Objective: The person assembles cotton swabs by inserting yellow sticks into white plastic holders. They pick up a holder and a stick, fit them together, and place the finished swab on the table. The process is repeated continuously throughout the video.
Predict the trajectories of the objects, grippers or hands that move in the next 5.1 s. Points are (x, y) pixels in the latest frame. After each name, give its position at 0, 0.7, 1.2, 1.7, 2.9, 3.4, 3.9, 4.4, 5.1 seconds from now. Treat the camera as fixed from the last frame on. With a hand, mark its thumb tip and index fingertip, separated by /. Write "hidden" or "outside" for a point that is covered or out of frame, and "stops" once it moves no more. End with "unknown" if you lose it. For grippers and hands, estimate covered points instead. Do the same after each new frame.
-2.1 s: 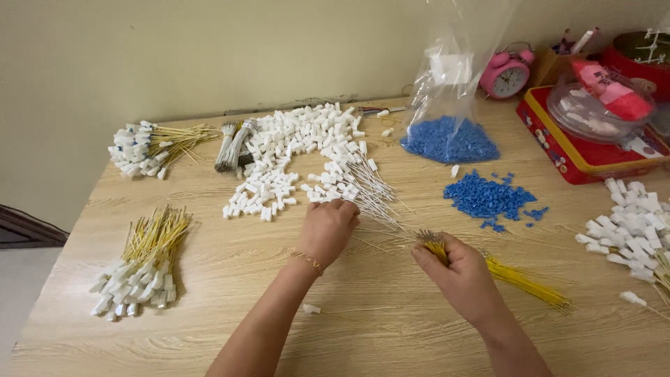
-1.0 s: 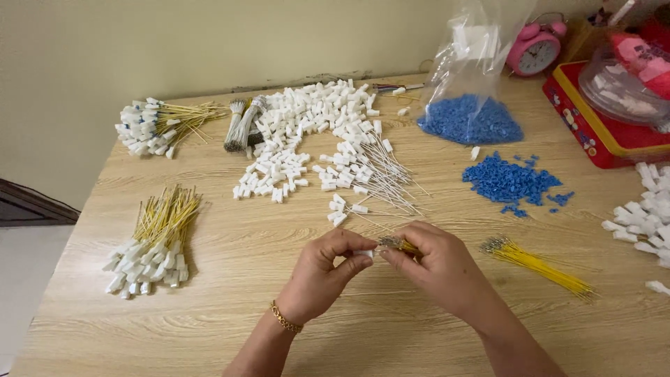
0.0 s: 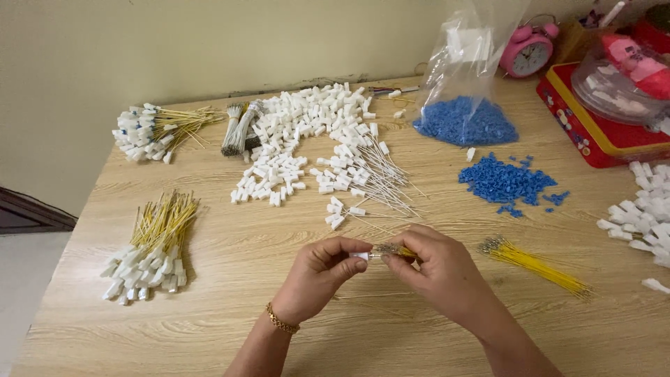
bundle of yellow wires: (401, 251) (400, 248) (392, 252) (371, 257) (429, 224) (414, 233) (402, 243) (408, 246) (397, 249)
white connector with wire: (359, 257) (359, 254) (359, 256) (347, 261) (335, 289) stops
left hand: (364, 264)/(370, 251) (364, 262)/(369, 248) (364, 262)/(369, 254) (351, 267)/(354, 263) (360, 215)/(356, 210) (366, 244)/(372, 235) (354, 247)/(363, 239) (357, 248)/(361, 238) (355, 253)/(357, 239)
right hand: (387, 261)/(387, 252) (384, 258)/(391, 254) (384, 263)/(386, 251) (364, 268)/(374, 263) (410, 233)/(407, 231) (393, 241)/(391, 239) (385, 253)/(388, 244) (390, 253)/(389, 244) (377, 259)/(383, 253)

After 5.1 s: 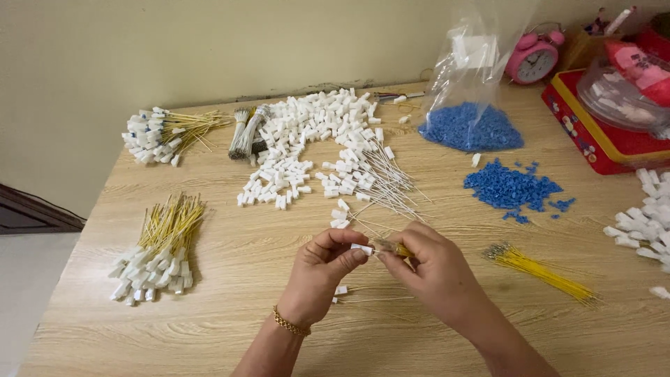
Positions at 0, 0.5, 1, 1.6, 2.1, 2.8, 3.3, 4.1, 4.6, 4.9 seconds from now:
bundle of yellow wires: (400, 249) (395, 248) (379, 252) (411, 223) (408, 230) (392, 251) (390, 252) (377, 260) (426, 212) (404, 231)
white connector with wire: (361, 249) (363, 251) (351, 254) (333, 281) stops
white connector with wire: hidden hidden hidden (334, 218) (337, 212) (352, 258) (356, 260) (355, 261) (337, 279) (336, 270)
left hand: (359, 254)/(360, 240) (360, 254)/(362, 243) (351, 258)/(351, 247) (339, 222)/(339, 213) (346, 215)/(348, 211) (344, 246)/(362, 251) (346, 245)/(361, 252) (348, 248)/(359, 252) (340, 269)/(343, 267) (342, 211)/(347, 205)
right hand: (381, 260)/(387, 254) (384, 258)/(390, 251) (370, 259)/(385, 258) (400, 234)/(399, 232) (392, 241)/(392, 239) (378, 264)/(382, 254) (376, 266)/(386, 267) (367, 272)/(374, 258) (417, 220)/(414, 222) (393, 241)/(390, 239)

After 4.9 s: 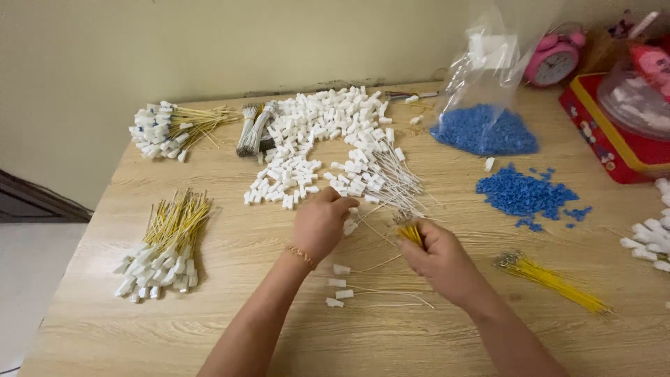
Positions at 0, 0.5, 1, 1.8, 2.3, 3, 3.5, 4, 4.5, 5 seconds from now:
bundle of yellow wires: (411, 232) (417, 236) (398, 250) (391, 249) (458, 200) (434, 221) (420, 234) (411, 238) (400, 246) (401, 247)
white connector with wire: (353, 209) (357, 229) (361, 252) (370, 252) (361, 255) (348, 258) stops
left hand: (349, 210)/(354, 204) (350, 213)/(348, 207) (354, 248)/(365, 243) (362, 247)/(369, 244) (343, 261)/(343, 259) (373, 204)/(368, 201) (359, 230)/(363, 224) (344, 221)/(341, 209) (350, 244)/(357, 233) (350, 248)/(356, 237)
right hand: (401, 243)/(397, 241) (399, 246)/(398, 244) (383, 261)/(392, 251) (381, 258)/(391, 257) (445, 208)/(432, 209) (415, 231)/(411, 228) (402, 246)/(403, 240) (393, 246)/(392, 240) (384, 257)/(386, 246) (386, 257)/(387, 246)

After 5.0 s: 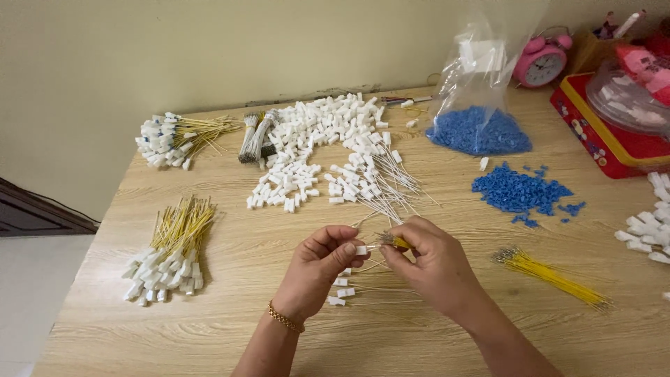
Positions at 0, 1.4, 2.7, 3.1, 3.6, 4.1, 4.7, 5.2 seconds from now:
bundle of yellow wires: (399, 242) (447, 205) (429, 224) (414, 234) (406, 236) (397, 245) (394, 246) (408, 233)
white connector with wire: (360, 250) (348, 262) (347, 276) stops
white connector with wire: hidden hidden (369, 194) (376, 241) (362, 247) (365, 254) (371, 252) hidden
left hand: (349, 245)/(355, 234) (349, 264)/(352, 258) (370, 201)/(372, 192) (377, 244)/(379, 237) (353, 244)/(360, 240) (354, 250)/(363, 245) (363, 249)/(369, 246) (359, 268)/(359, 263)
right hand: (384, 253)/(385, 242) (433, 211)/(422, 212) (410, 233)/(404, 228) (395, 246)/(395, 242) (388, 250)/(390, 249) (382, 259)/(387, 257) (385, 256)/(393, 258) (396, 241)/(388, 243)

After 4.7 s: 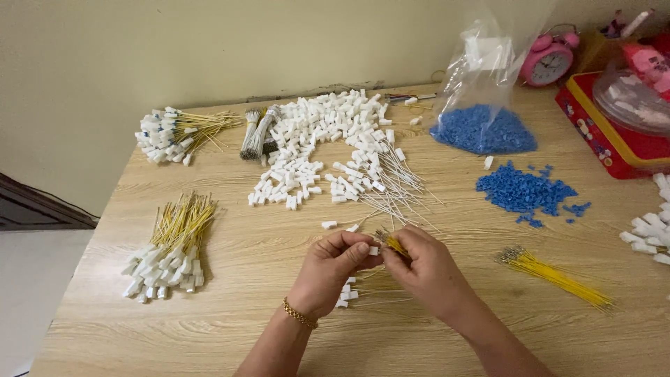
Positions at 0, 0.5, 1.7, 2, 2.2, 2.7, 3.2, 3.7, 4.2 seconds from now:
bundle of yellow wires: (395, 244) (409, 231) (434, 223) (434, 225) (424, 226) (408, 243) (399, 247) (395, 249) (400, 243)
white connector with wire: (372, 250) hidden (352, 271) stops
white connector with wire: hidden hidden hidden (374, 192) (374, 223) (361, 246) stops
left hand: (363, 246)/(370, 244) (359, 266)/(360, 261) (378, 201)/(379, 193) (379, 198)/(380, 188) (379, 231)/(382, 218) (368, 255)/(372, 238) (357, 256)/(366, 246) (359, 254)/(367, 245) (361, 253)/(368, 243)
right hand: (385, 254)/(394, 256) (397, 239)/(389, 241) (423, 228)/(414, 226) (416, 234)/(410, 234) (407, 236)/(401, 234) (388, 255)/(388, 251) (387, 261)/(391, 249) (385, 262)/(388, 254) (385, 253)/(390, 251)

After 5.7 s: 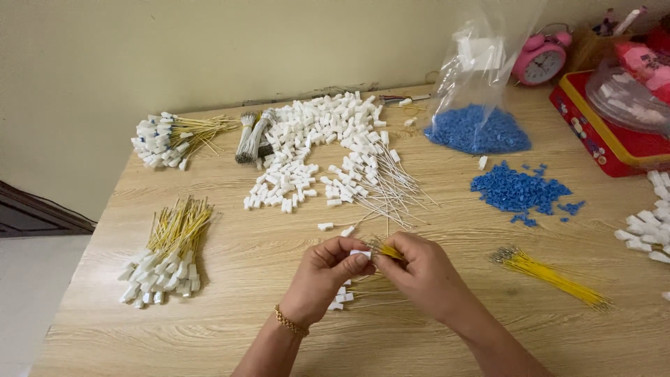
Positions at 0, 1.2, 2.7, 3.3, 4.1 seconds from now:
bundle of yellow wires: (389, 251) (472, 213) (398, 246) (400, 244) (394, 252)
white connector with wire: (360, 254) (357, 275) hidden hidden hidden
left hand: (361, 256)/(367, 250) (365, 167)/(380, 153) (360, 247)/(362, 242) (348, 245)/(361, 241) (352, 251)/(365, 247)
right hand: (378, 260)/(385, 263) (465, 212)/(449, 210) (379, 251)/(383, 248) (384, 254)/(384, 246) (383, 262)/(383, 253)

